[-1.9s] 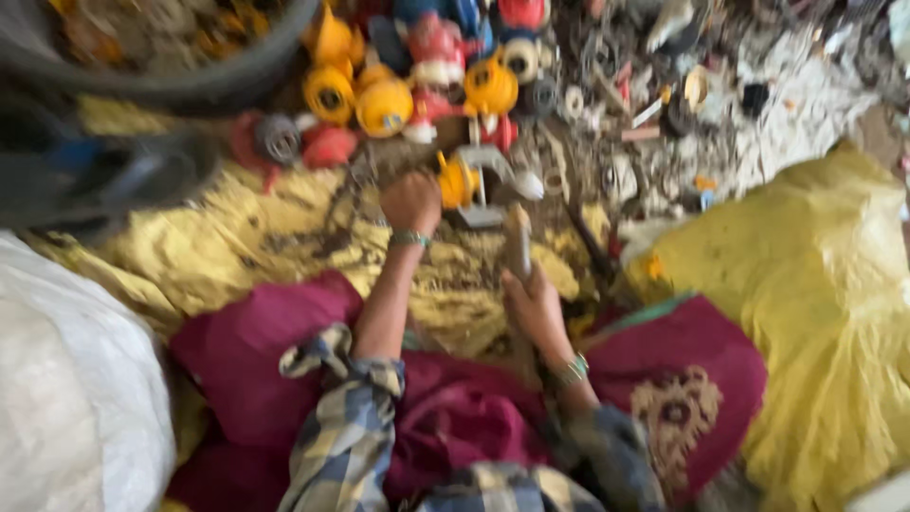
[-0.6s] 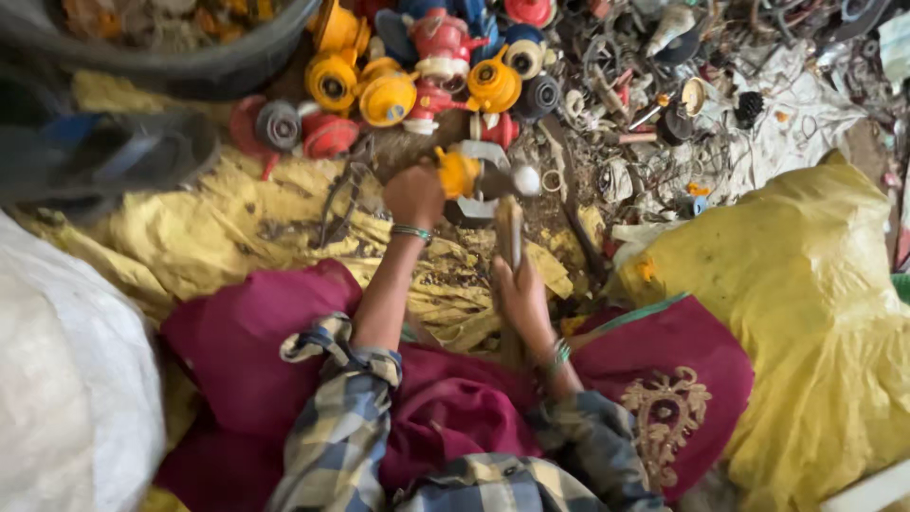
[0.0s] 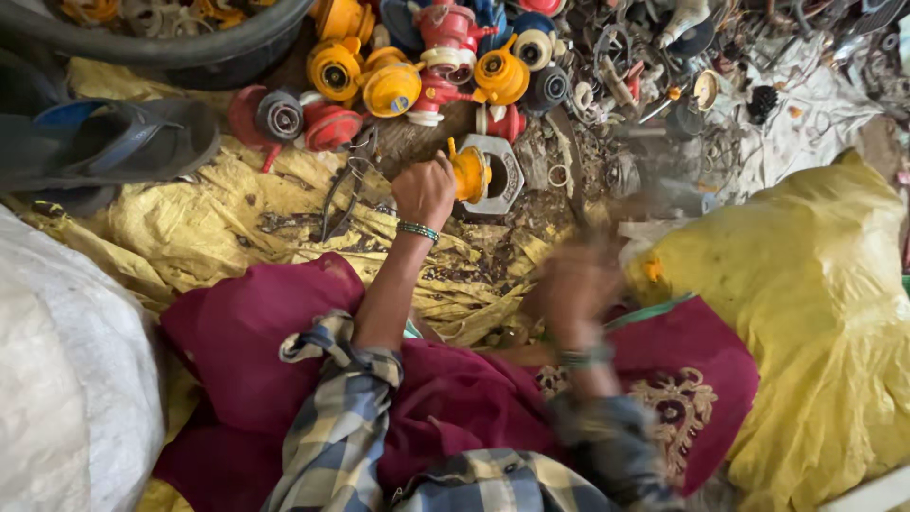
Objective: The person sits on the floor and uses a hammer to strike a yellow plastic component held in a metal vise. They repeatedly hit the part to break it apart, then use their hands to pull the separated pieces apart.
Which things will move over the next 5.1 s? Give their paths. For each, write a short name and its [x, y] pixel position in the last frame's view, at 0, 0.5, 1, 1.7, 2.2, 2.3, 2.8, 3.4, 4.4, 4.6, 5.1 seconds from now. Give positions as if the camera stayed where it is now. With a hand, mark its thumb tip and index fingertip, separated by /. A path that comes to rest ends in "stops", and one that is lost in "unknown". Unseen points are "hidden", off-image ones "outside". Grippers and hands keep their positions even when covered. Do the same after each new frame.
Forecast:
wooden-handled hammer: [611, 228] [813, 263] [578, 219] [522, 239] [514, 255] [508, 256] [498, 253] [497, 257] [578, 225] [545, 228] [661, 250]
yellow gas regulator body: [468, 174] [461, 168] [462, 169] [437, 150] [428, 153] [441, 155] [449, 170] [484, 165] stops
left hand: [441, 152]/[436, 182] [437, 150]/[430, 181] [442, 151]/[435, 181] [416, 149]/[410, 175] [405, 140]/[406, 170] [411, 139]/[407, 168] [409, 153]/[427, 184] [459, 162]/[453, 157] [457, 172]/[442, 159] [439, 161]/[437, 160] [420, 135]/[412, 116]
right hand: [563, 245]/[569, 236] [732, 269]/[775, 256] [572, 270]/[577, 260] [522, 259]/[518, 265] [511, 258]/[507, 271] [504, 260]/[504, 270] [495, 258]/[496, 270] [492, 262]/[492, 274] [541, 238]/[549, 236] [528, 252]/[534, 247] [590, 253]/[601, 238]

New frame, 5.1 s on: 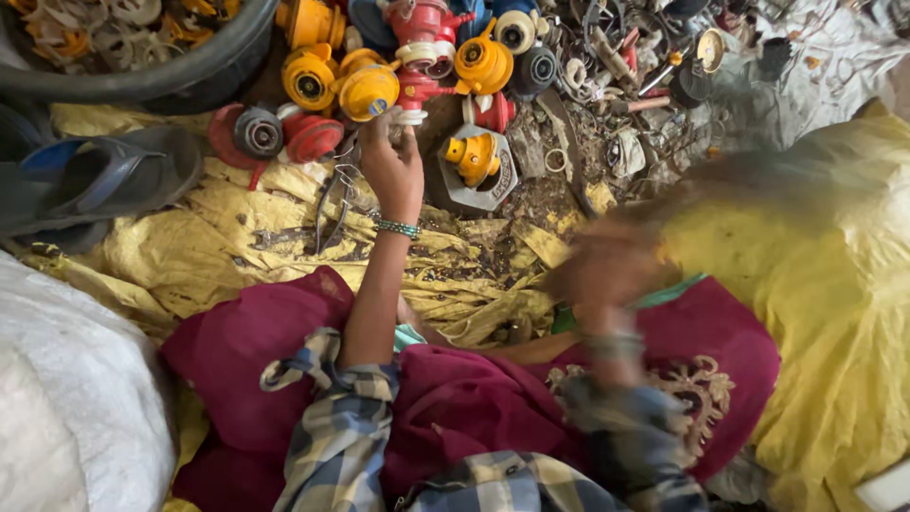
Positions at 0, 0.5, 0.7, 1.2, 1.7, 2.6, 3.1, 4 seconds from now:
wooden-handled hammer: [668, 228] [820, 224] [837, 270] [609, 199] [558, 218] [733, 216] [533, 265] [482, 267]
yellow gas regulator body: [472, 156] [472, 156] [468, 149] [490, 168] [484, 167] [505, 179] [502, 184] [468, 168]
left hand: [408, 131]/[397, 112] [397, 129]/[396, 118] [443, 147]/[439, 118] [480, 177]/[473, 148] [465, 188]/[461, 162] [475, 181]/[477, 158] [496, 211]/[488, 161] [447, 159]/[451, 141]
right hand: [594, 237]/[605, 220] [768, 239]/[811, 207] [887, 294]/[859, 223] [581, 235]/[578, 225] [546, 235]/[537, 239] [685, 254]/[679, 239] [540, 252]/[521, 267] [530, 235]/[523, 223]

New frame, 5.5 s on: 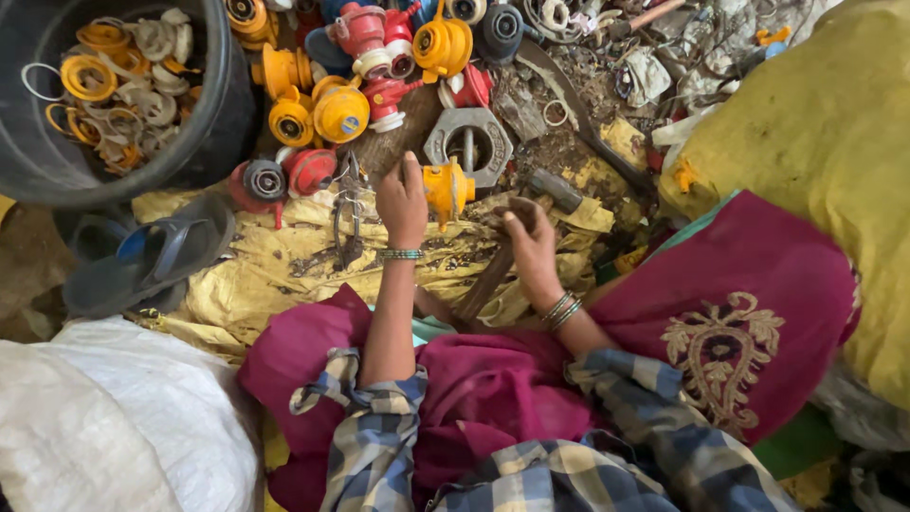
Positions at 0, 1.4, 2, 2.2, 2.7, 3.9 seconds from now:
wooden-handled hammer: [500, 263] [548, 234] [669, 109] [521, 182] [798, 83] [829, 52]
yellow gas regulator body: [445, 191] [468, 168] [479, 157] stops
left hand: [409, 157]/[419, 168] [434, 143]/[436, 162] [442, 133]/[449, 156] [448, 131]/[457, 158] stops
right hand: [508, 215]/[508, 199] [542, 217]/[538, 220] [582, 199]/[643, 149] [522, 226]/[543, 186] [674, 173]/[664, 145] [748, 155]/[734, 129]

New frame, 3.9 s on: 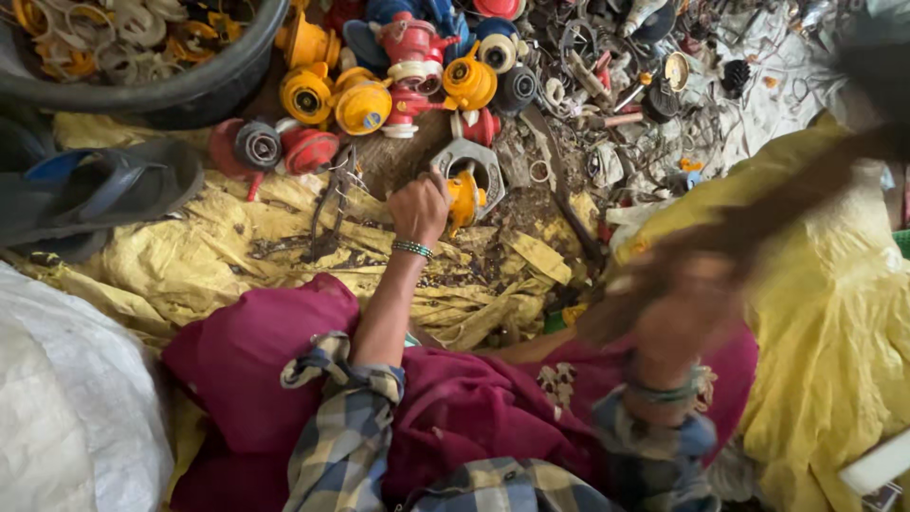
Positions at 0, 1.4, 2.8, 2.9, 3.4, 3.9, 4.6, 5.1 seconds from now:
wooden-handled hammer: [782, 199] [800, 217] [812, 251] [764, 234] [521, 273] [461, 282] stops
yellow gas regulator body: [462, 199] [460, 204] [463, 207] [464, 208] [434, 198] [429, 196] [424, 202] [428, 191]
round yellow regulator cover: hidden hidden hidden hidden [565, 298] [565, 298] [570, 313] [586, 259]
left hand: [437, 170]/[433, 195] [429, 166]/[427, 191] [434, 170]/[428, 197] [432, 169]/[429, 198] [406, 164]/[406, 195] [402, 171]/[420, 167] [396, 166]/[412, 177] [396, 165]/[408, 168]
right hand: [714, 254]/[700, 233] [784, 299]/[738, 241] [795, 287]/[795, 239] [693, 250]/[682, 229] [529, 271]/[513, 282] [467, 311]/[476, 291] [562, 306]/[563, 304] [609, 270]/[601, 253]

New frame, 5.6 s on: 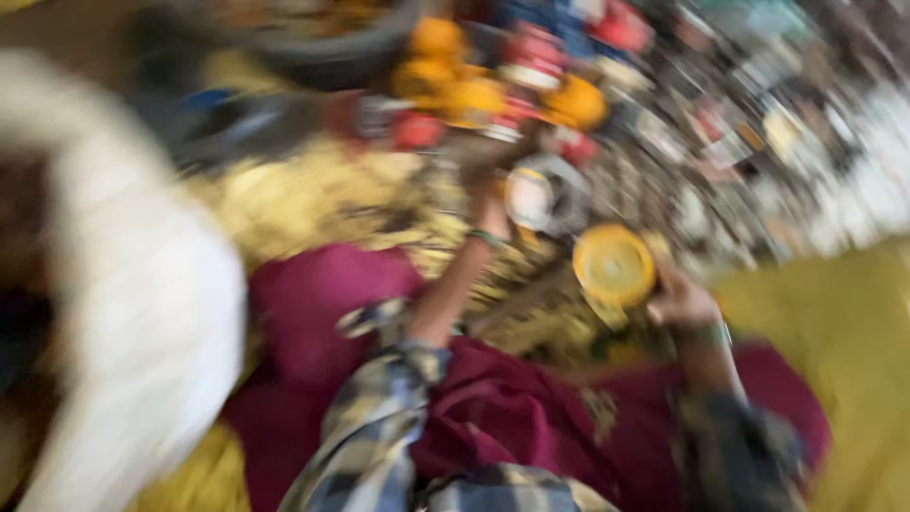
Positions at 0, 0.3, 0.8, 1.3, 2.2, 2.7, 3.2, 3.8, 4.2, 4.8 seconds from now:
yellow gas regulator body: [523, 199] [537, 169] [548, 155] [522, 231] [542, 228] [529, 246] [529, 255] [514, 246] [521, 249] [519, 256]
round yellow regulator cover: [614, 266] [541, 246] [15, 257] outside outside hidden hidden hidden hidden hidden
left hand: [497, 153]/[517, 153] [511, 131]/[520, 138] [520, 123]/[531, 139] [502, 187]/[520, 189] [523, 189]/[530, 205] [512, 210]/[520, 224] [517, 207]/[519, 241] [498, 192]/[508, 220] [508, 199]/[509, 227] [512, 200]/[520, 222]
right hand: [635, 284]/[621, 254] [568, 244]/[552, 222] [484, 250]/[457, 156] [575, 251]/[585, 231] [542, 254]/[544, 242] [533, 268]/[544, 259] [558, 266]/[556, 263] [534, 273]/[539, 259] [543, 262]/[550, 254] [529, 271]/[545, 237]

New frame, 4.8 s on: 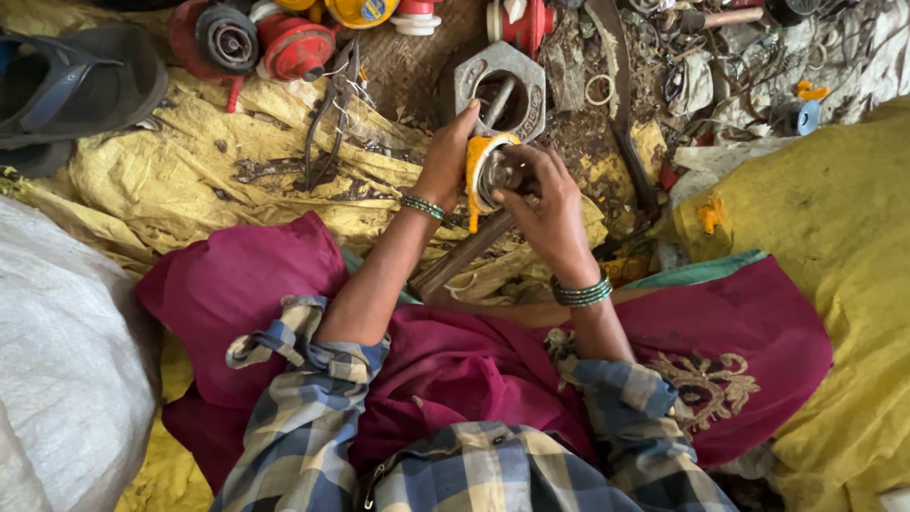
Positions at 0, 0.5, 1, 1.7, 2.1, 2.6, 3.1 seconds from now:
left hand: [473, 102]/[487, 129] [468, 111]/[485, 131] [469, 111]/[475, 137] [467, 110]/[476, 152] [472, 107]/[481, 146] [477, 110]/[476, 154] [481, 111]/[481, 154]
right hand: [497, 196]/[512, 151] [477, 206]/[502, 155] [477, 204]/[515, 170] [488, 191]/[510, 167] [501, 190]/[510, 168] [504, 194]/[514, 177] [516, 180]/[519, 169]

